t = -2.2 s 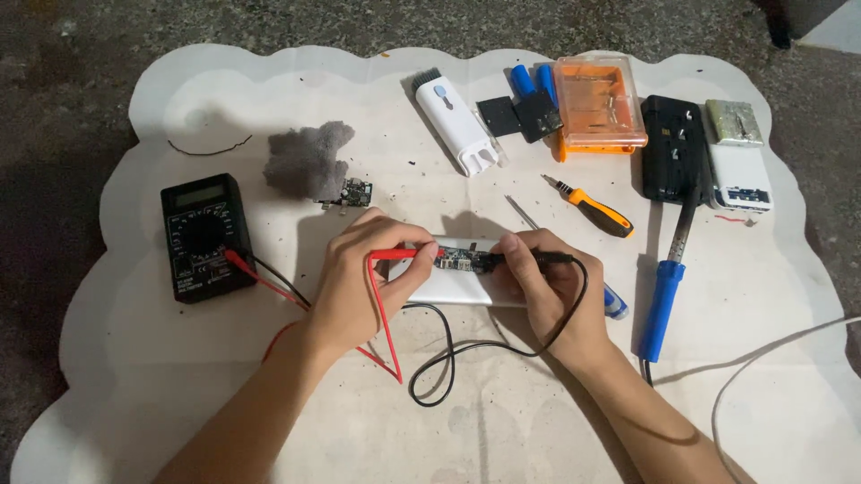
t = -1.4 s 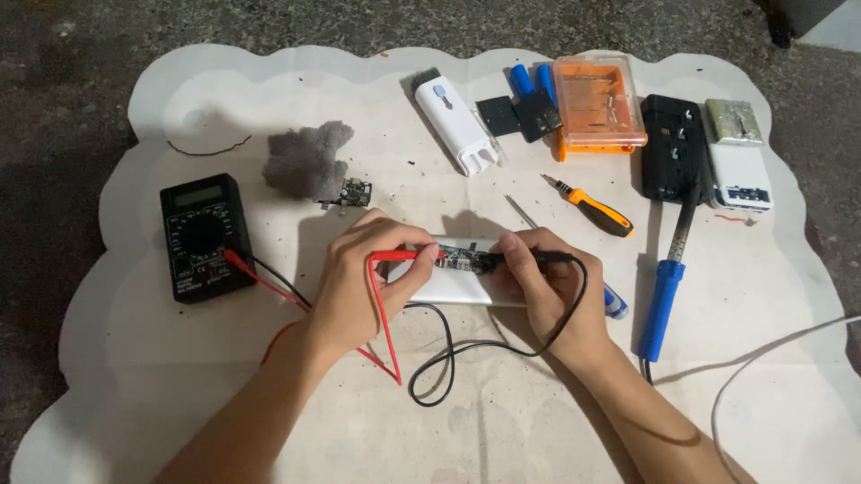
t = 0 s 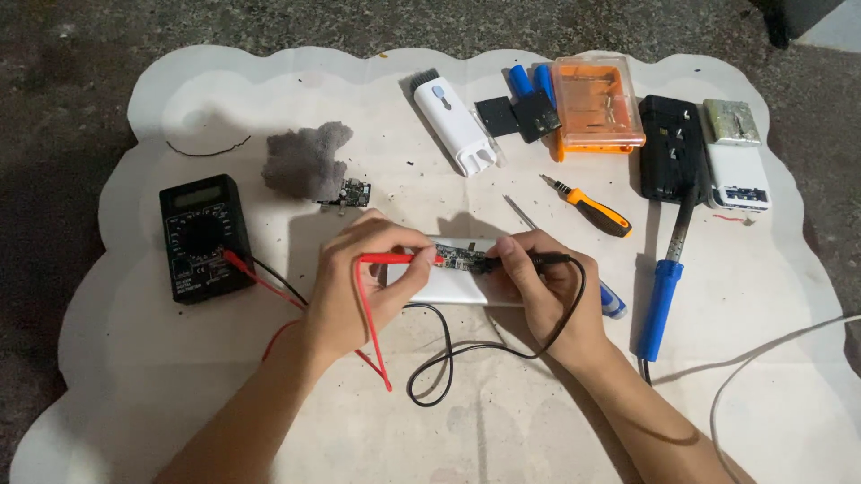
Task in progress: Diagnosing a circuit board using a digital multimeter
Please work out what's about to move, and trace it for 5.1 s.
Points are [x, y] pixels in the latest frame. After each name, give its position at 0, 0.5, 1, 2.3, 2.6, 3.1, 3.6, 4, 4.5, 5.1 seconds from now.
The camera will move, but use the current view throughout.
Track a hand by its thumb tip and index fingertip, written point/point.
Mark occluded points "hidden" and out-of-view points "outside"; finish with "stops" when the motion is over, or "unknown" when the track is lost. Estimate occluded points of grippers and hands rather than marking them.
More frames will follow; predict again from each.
black multimeter probe: [526, 259] [526, 259] [525, 260] [521, 258] [550, 245] [529, 256] stops
right hand: [501, 242]/[490, 259] [501, 241]/[488, 258] [500, 241]/[488, 256] [485, 260]/[477, 247] [517, 235]/[497, 227] [501, 263]/[496, 243] [493, 254]/[488, 258] [489, 253]/[486, 255] [502, 249]/[492, 252] [493, 254]/[487, 258]

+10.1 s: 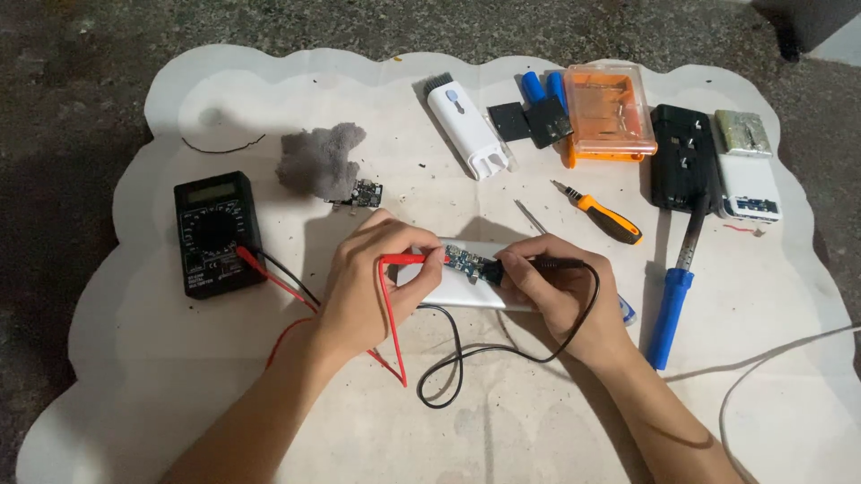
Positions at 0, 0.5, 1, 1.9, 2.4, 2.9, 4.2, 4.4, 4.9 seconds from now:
red multimeter probe: [413, 258] [412, 257] [409, 253] [404, 241] [401, 243] [395, 242] stops
black multimeter probe: [538, 263] [536, 261] [537, 260] [512, 256] [510, 253] [508, 256] stops
long dark circuit board: [472, 265] [471, 263] [471, 261] [458, 250] stops
left hand: [443, 253]/[441, 253] [443, 249]/[439, 253] [440, 244]/[436, 246] [430, 233]/[428, 233] [428, 241]/[429, 243] stops
right hand: [504, 257]/[497, 260] [500, 260]/[496, 258] [503, 257]/[497, 258] [485, 250]/[476, 253] [483, 247]/[474, 253] [481, 252]/[471, 253] [478, 257]/[469, 253] stops

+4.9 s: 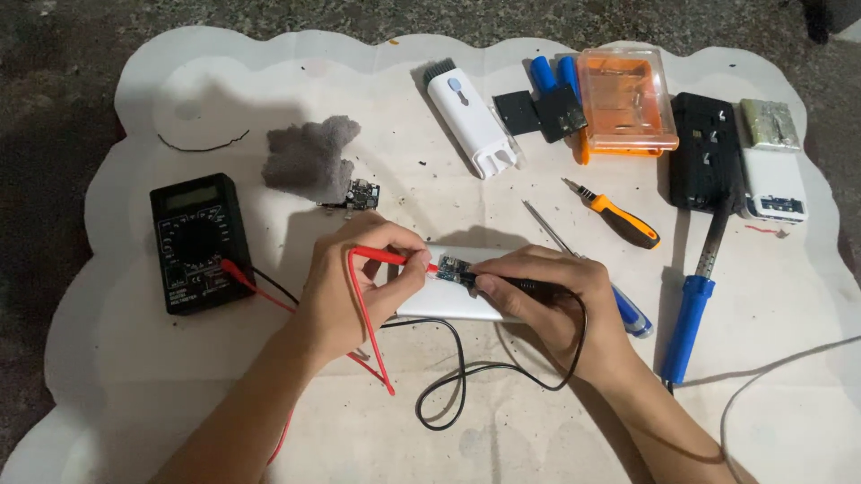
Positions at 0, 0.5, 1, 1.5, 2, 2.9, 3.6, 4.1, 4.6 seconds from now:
red multimeter probe: [391, 257] [392, 255] [392, 257] [393, 258] [395, 258] [398, 263] [405, 266] stops
black multimeter probe: [515, 284] [517, 284] [515, 284] [516, 285] [519, 283] [526, 282] [541, 270] [543, 268] [550, 265]
long dark circuit board: [460, 272] [460, 271] [460, 270] [461, 270] [461, 271] [465, 272] [473, 273] [475, 275] [481, 276]
left hand: [420, 258]/[424, 264] [419, 257]/[425, 263] [420, 259]/[426, 265] [420, 261]/[426, 267] [422, 260]/[428, 267] [429, 262]/[429, 263] [440, 266]/[441, 260] stops
right hand: [481, 283]/[469, 274] [482, 284]/[467, 274] [480, 283]/[468, 277] [480, 283]/[469, 274] [486, 279]/[475, 281] [490, 278]/[480, 276] [502, 271]/[496, 273] [505, 266]/[498, 269] [515, 258]/[508, 263]

